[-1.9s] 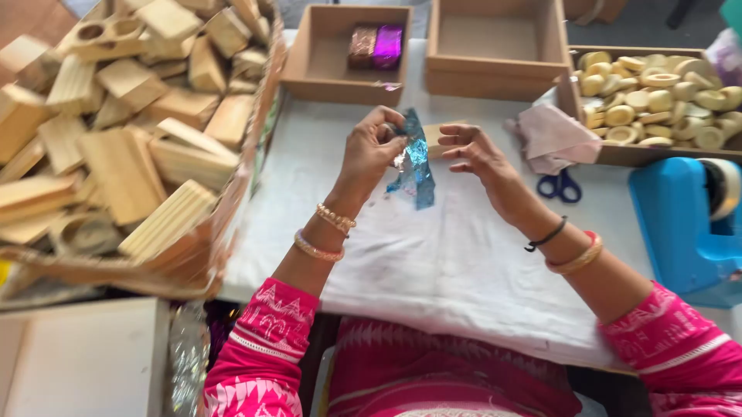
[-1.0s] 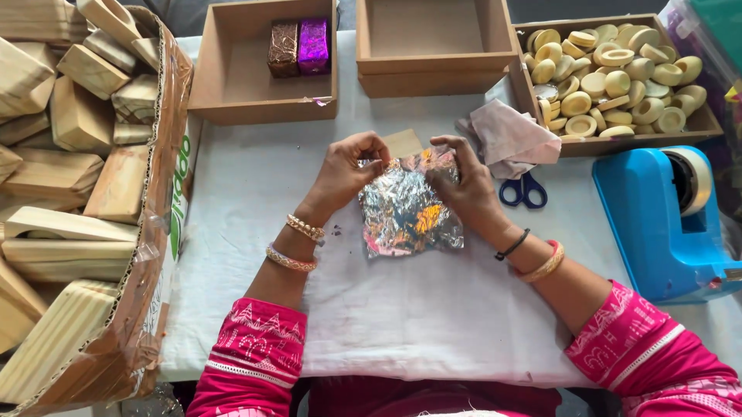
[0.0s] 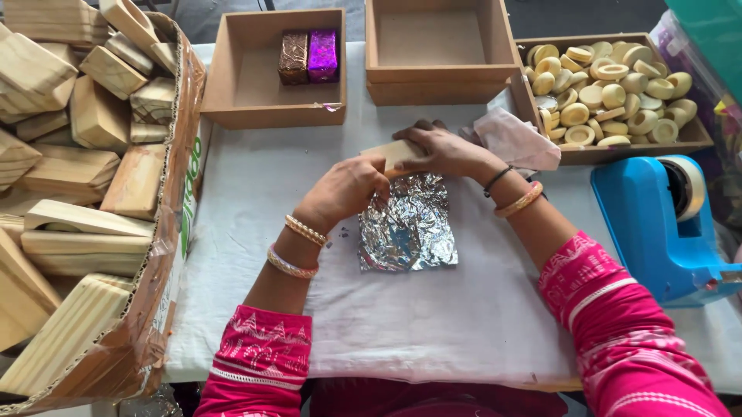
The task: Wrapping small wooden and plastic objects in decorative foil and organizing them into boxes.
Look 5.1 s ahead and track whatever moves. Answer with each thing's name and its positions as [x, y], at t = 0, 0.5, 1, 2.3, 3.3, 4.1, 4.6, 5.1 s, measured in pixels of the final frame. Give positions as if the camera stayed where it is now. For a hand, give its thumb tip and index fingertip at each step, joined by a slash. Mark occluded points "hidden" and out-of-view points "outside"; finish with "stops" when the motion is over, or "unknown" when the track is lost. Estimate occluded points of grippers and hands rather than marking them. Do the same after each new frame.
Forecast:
small blue and silver foil sheet: [406, 225] [373, 224] [378, 209] [378, 209] [365, 294] hidden hidden hidden
rectangular wooden block: [394, 156] [415, 137] [374, 168] [370, 180] [413, 134] stops
large blue and silver foil sheet: outside outside outside outside outside outside [162, 389] outside
left hand: [379, 192]/[386, 198] [359, 181]/[367, 178] [347, 148]/[355, 142] [350, 154]/[349, 147] [305, 291]/[312, 293] [232, 321]/[228, 309] [204, 402]/[166, 383] outside
right hand: [400, 171]/[396, 137] [420, 165]/[427, 133] [392, 190]/[378, 158] [388, 208]/[366, 158] [458, 111]/[458, 105] unknown

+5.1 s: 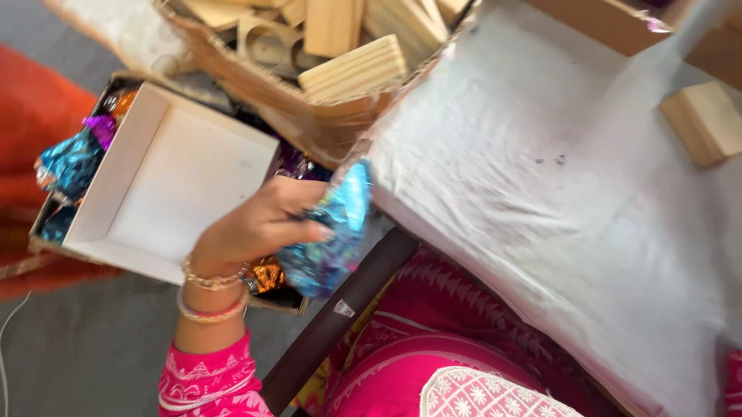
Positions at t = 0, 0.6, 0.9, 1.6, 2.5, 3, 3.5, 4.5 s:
large blue and silver foil sheet: [330, 232] [607, 128] [642, 135] [671, 153] [639, 143] [613, 179] [620, 169] [627, 182]
left hand: [327, 230]/[328, 218] [607, 79]/[618, 57] [592, 108]/[594, 87] [629, 105]/[648, 94] [605, 102]/[598, 94] [620, 135]/[619, 121] [623, 122]/[611, 117] [618, 127]/[612, 130]
right hand: [728, 86]/[700, 86] outside/[666, 79] [663, 128]/[678, 101] [645, 140]/[679, 129] [689, 110]/[686, 124] [639, 132]/[646, 134] [660, 121]/[662, 127] [648, 132]/[657, 126]

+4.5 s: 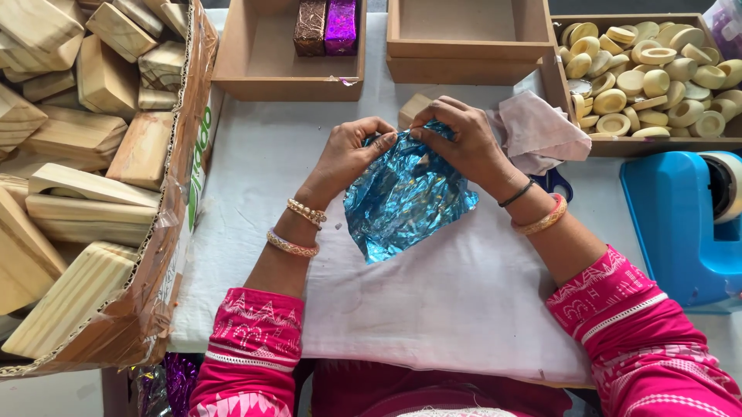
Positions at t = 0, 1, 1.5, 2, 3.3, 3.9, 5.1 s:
large blue and silver foil sheet: [408, 193] [399, 184] [396, 187] [394, 181] [393, 187] [395, 200] [391, 198]
left hand: [397, 137]/[397, 138] [388, 129]/[378, 129] [406, 156]/[389, 149] [388, 131]/[386, 137] [374, 113]/[371, 109] [394, 142]/[381, 117] [366, 138]/[361, 118]
right hand: [414, 134]/[417, 125] [421, 127]/[424, 121] [418, 122]/[424, 122] [424, 117]/[429, 94] [424, 127]/[428, 113] [409, 143]/[415, 123] [396, 191]/[393, 172]

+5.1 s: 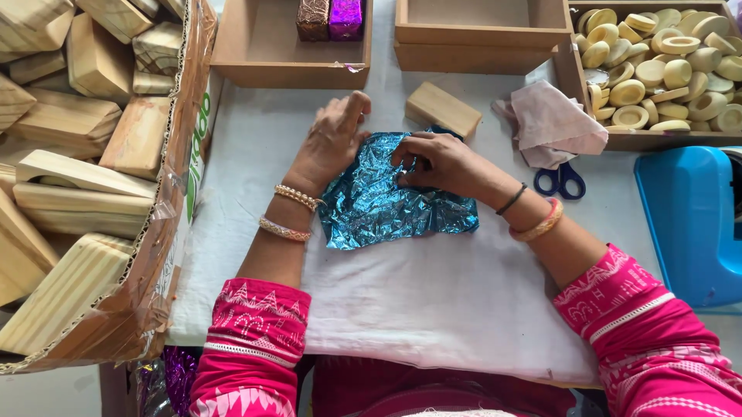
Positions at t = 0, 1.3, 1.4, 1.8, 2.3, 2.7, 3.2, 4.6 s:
left hand: [369, 130]/[364, 109] [391, 142]/[394, 147] [390, 140]/[393, 145] [380, 141]/[385, 141] [387, 146]/[393, 143] [384, 150]/[382, 152] [384, 152]/[385, 152] [380, 172]/[377, 134]
right hand: [399, 185]/[396, 166] [402, 155]/[404, 149] [401, 154]/[403, 149] [411, 142]/[414, 134] [400, 158]/[397, 147] [409, 143]/[409, 136] [398, 161]/[399, 151] [388, 174]/[399, 160]

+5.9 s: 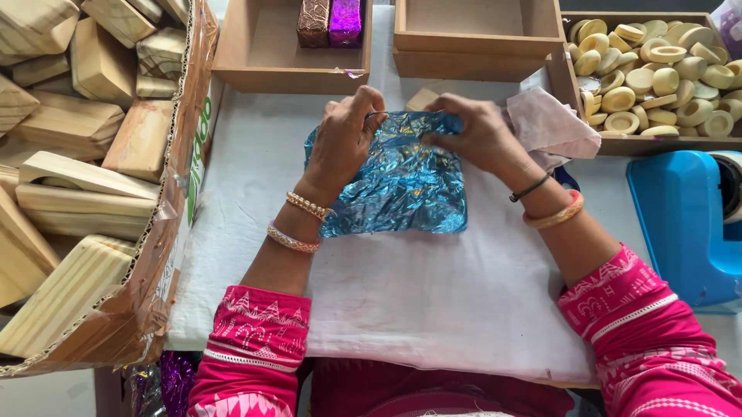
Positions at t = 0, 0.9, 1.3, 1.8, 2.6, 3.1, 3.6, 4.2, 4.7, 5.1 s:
rectangular wooden block: [423, 101] [423, 101] [423, 101] [441, 111] [459, 121] [458, 116] [452, 91] [414, 141] [409, 153] [412, 151]
large blue and silver foil sheet: [392, 176] [391, 122] [380, 108] [387, 115] [384, 153] [388, 139] [416, 163] [417, 164] [414, 171] [416, 172]
left hand: [386, 114]/[378, 103] [347, 94]/[334, 93] [331, 91]/[327, 81] [319, 66]/[295, 42] [345, 139]/[343, 130] [346, 127]/[325, 113] [375, 138]/[384, 117] [372, 141]/[379, 112] [366, 143]/[379, 110] [367, 153]/[385, 121]
right hand: [422, 145]/[428, 109] [393, 213]/[364, 171] [408, 176]/[384, 137] [432, 118]/[429, 95] [449, 132]/[449, 102] [462, 139]/[470, 99] [457, 131]/[464, 71] [423, 166]/[415, 119] [421, 179]/[414, 137] [423, 180]/[408, 126]

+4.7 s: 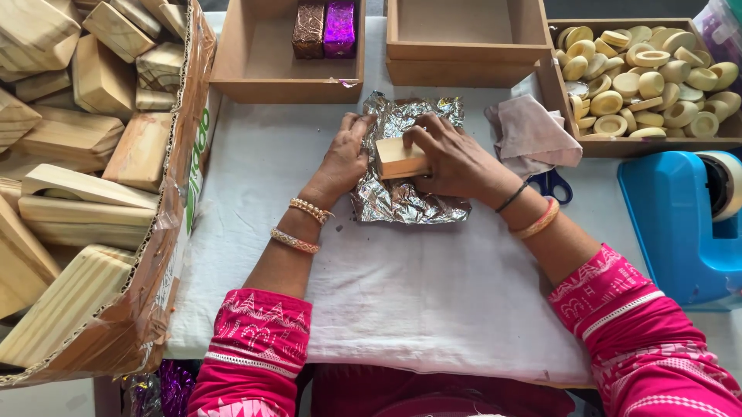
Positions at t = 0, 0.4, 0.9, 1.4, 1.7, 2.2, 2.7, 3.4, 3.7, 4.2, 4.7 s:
large blue and silver foil sheet: [410, 176] [413, 177] [411, 176] [409, 174] [408, 168] [406, 162] [412, 166] [414, 173] [413, 173] [410, 171] [403, 170]
left hand: [362, 149]/[375, 116] [364, 158]/[381, 127] [383, 176]/[376, 135] [381, 174]/[371, 129] [371, 133]/[365, 117] [355, 139]/[372, 118] [356, 143]/[373, 121] [393, 166]/[389, 163] [391, 166]/[388, 164] [384, 163]/[388, 159] [371, 147]/[369, 140]
right hand: [417, 183]/[410, 142] [419, 184]/[404, 131] [418, 181]/[412, 131] [415, 177]/[410, 126] [434, 137]/[426, 113] [445, 126]/[443, 96] [445, 173]/[446, 147] [440, 175]/[440, 152] [414, 155]/[435, 147] [413, 169]/[429, 153] [415, 174]/[423, 151]

